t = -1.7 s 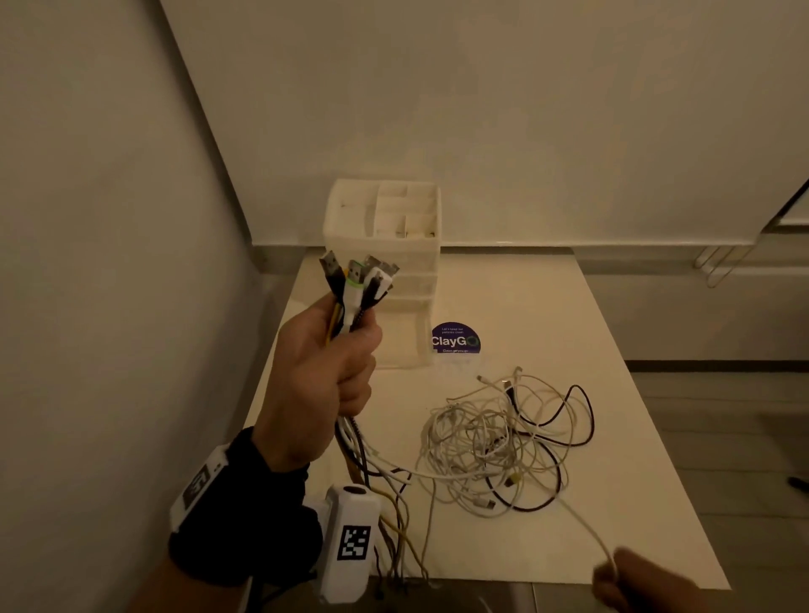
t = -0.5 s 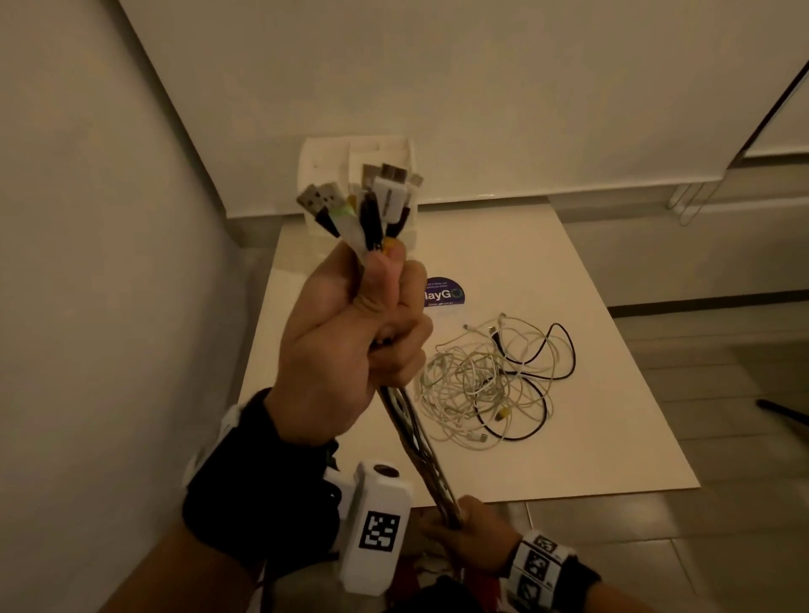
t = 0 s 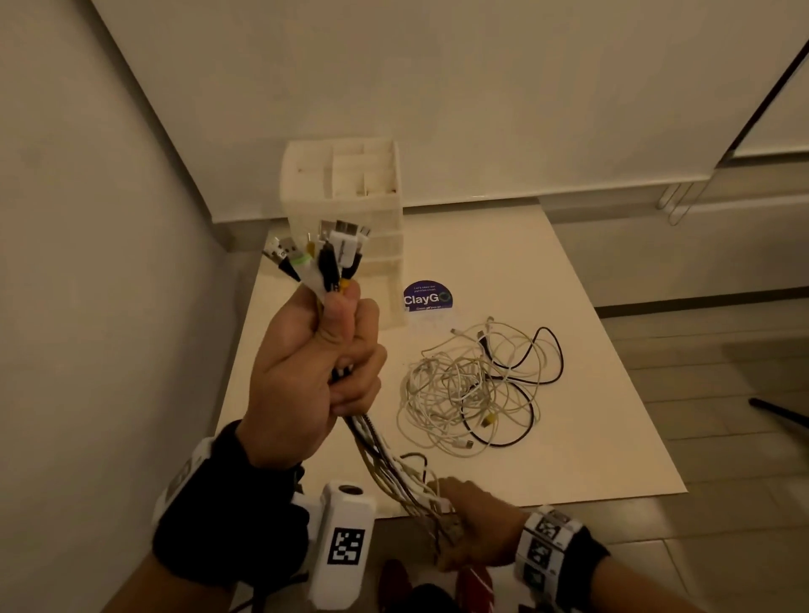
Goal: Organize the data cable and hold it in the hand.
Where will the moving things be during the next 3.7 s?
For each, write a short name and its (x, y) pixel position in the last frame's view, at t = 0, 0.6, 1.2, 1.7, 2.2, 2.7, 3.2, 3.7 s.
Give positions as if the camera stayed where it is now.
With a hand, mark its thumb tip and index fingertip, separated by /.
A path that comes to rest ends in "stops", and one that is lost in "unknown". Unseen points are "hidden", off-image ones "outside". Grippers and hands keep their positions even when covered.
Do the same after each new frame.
bundle of data cables: (325, 278) (315, 265) (350, 229) (419, 211) (415, 200) (316, 135) (450, 255) (297, 184)
white USB cable: hidden (454, 402) (459, 320) (461, 279) (448, 248) (427, 314) (474, 262) (398, 260)
left hand: (349, 289)/(354, 327) (339, 274)/(344, 316) (370, 239)/(375, 278) (450, 208)/(447, 213) (431, 193)/(444, 233) (333, 130)/(345, 181) (464, 258)/(461, 260) (327, 170)/(315, 189)
right hand: (435, 556)/(426, 497) (463, 441)/(461, 420) (477, 283)/(476, 296) (456, 225)/(457, 220) (446, 253)/(466, 244) (457, 326)/(470, 353) (474, 262)/(463, 285) (459, 321)/(467, 343)

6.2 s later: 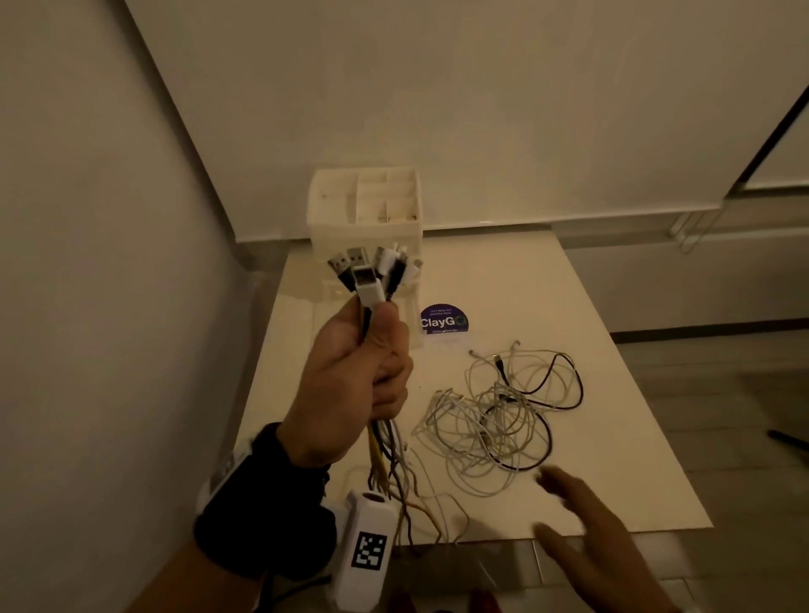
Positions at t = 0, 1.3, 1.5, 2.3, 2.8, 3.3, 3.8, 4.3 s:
bundle of data cables: hidden (396, 258) (402, 250) (426, 231) (426, 243) (421, 254) (312, 199) (453, 279)
white USB cable: hidden hidden (498, 368) (507, 338) (468, 271) (444, 326) (432, 360) (486, 327)

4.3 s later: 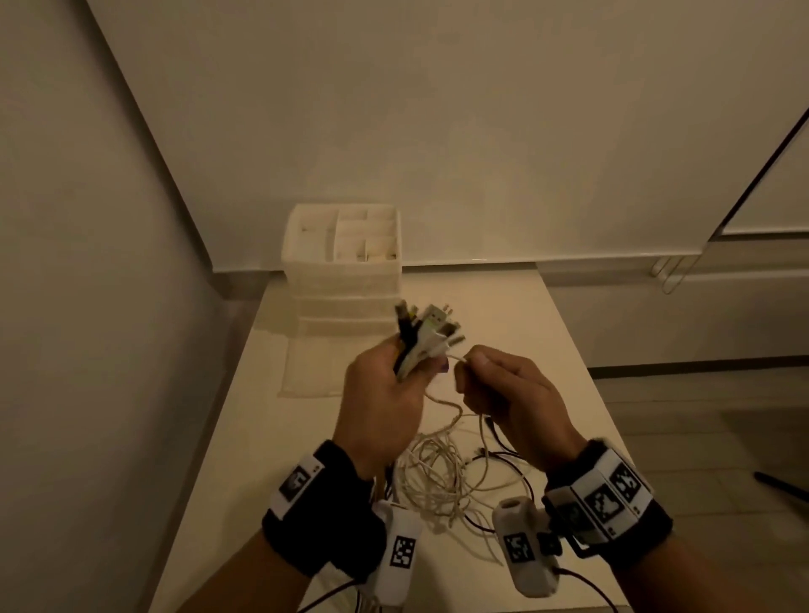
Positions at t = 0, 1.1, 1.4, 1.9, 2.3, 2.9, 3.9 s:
bundle of data cables: (418, 344) (433, 327) (331, 262) (264, 298) (274, 334) (310, 381) (220, 365)
white USB cable: (453, 398) (479, 374) (423, 318) (333, 421) (364, 544) hidden hidden
left hand: (438, 349)/(444, 350) (455, 332)/(462, 324) (364, 269)/(365, 285) (293, 328)/(301, 327) (290, 348)/(279, 392) (323, 423)/(324, 460) (252, 385)/(252, 413)
right hand: (472, 356)/(468, 393) (476, 324)/(489, 355) (475, 373)/(474, 402) unknown

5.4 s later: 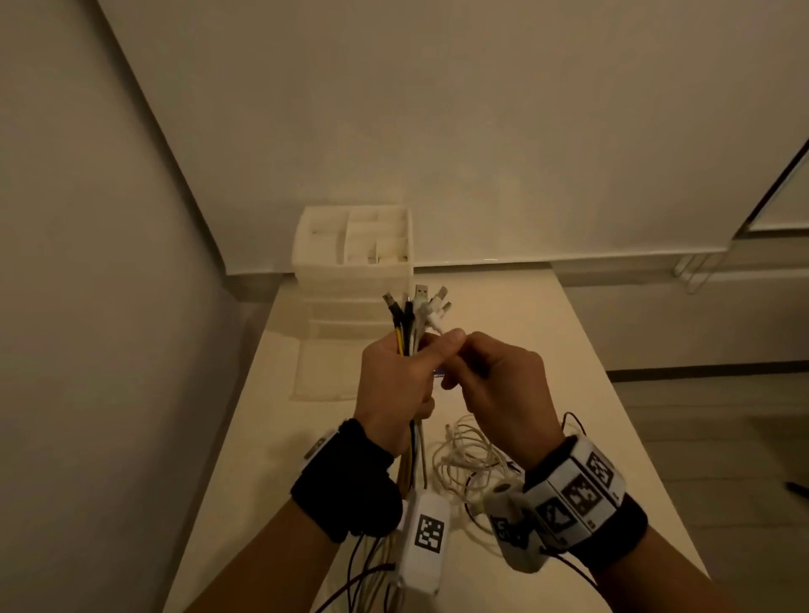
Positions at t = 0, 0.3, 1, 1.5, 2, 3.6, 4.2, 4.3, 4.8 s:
bundle of data cables: (412, 329) (389, 307) (425, 323) (422, 324) (303, 274) hidden (348, 425) (348, 420) (291, 435)
white USB cable: (445, 341) (434, 367) (473, 419) (474, 362) (420, 344) hidden hidden hidden hidden
left hand: (454, 334)/(441, 349) (395, 302)/(415, 344) (454, 341)/(453, 343) (435, 329)/(444, 335) (327, 276)/(334, 307) unknown
right hand: (445, 351)/(441, 355) (439, 380)/(448, 405) (481, 396)/(508, 427) (494, 369)/(489, 408) (481, 395)/(482, 414) unknown

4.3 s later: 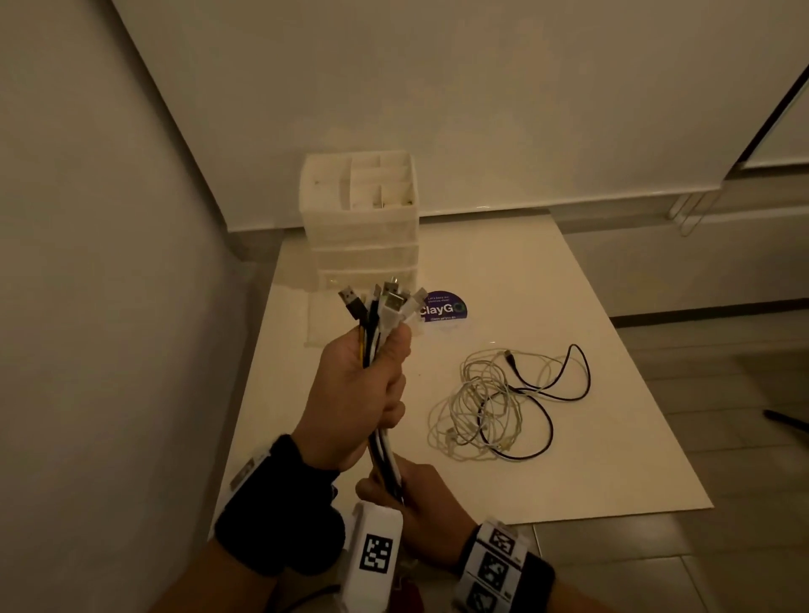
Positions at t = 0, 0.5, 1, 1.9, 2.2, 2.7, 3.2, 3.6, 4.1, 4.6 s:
bundle of data cables: (377, 329) (327, 340) (320, 348) (428, 266) (441, 261) (333, 222) (248, 174) (401, 235) (432, 250) (318, 211)
beige braided USB cable: hidden hidden (471, 382) (477, 262) (469, 275) (439, 303) (410, 302) (465, 347) (480, 299) (442, 247)
left hand: (404, 328)/(400, 353) (354, 339)/(353, 366) (344, 355)/(321, 385) (447, 261)/(443, 292) (470, 255)/(465, 283) (350, 220)/(377, 225) (260, 170)/(294, 211) (436, 252)/(430, 256) (443, 265)/(455, 264) (350, 208)/(347, 208)
right hand: (358, 482)/(382, 498) (459, 483)/(434, 462) (477, 414)/(458, 398) (479, 283)/(466, 275) (463, 293)/(450, 291) (488, 334)/(481, 347) (493, 349)/(476, 355) (498, 322)/(501, 351) (504, 287)/(506, 322) (512, 289)/(522, 320)

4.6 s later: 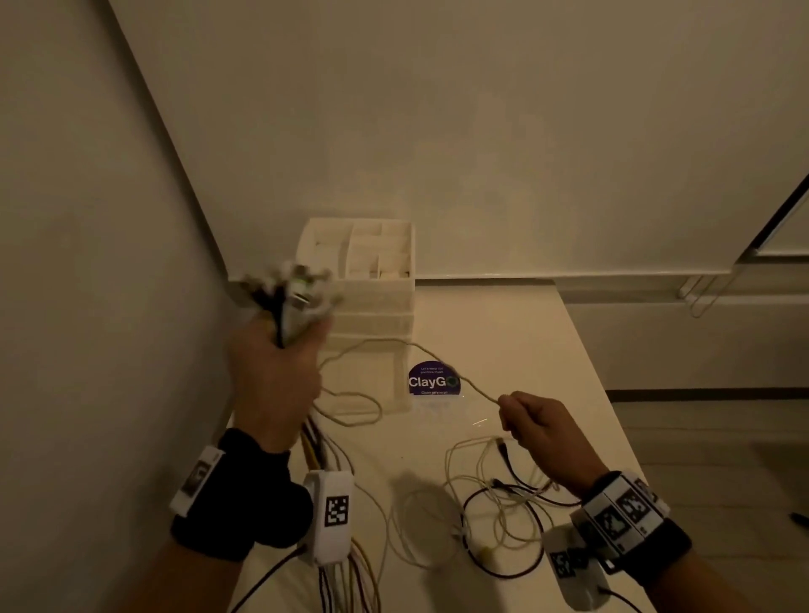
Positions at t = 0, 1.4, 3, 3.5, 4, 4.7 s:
bundle of data cables: (291, 310) (433, 375) hidden hidden (43, 333) (427, 543)
beige braided USB cable: (423, 350) (466, 407) hidden hidden outside outside
left hand: (325, 309)/(323, 306) (449, 391)/(458, 398) unknown
right hand: (500, 396)/(509, 432) (481, 393)/(476, 434) unknown

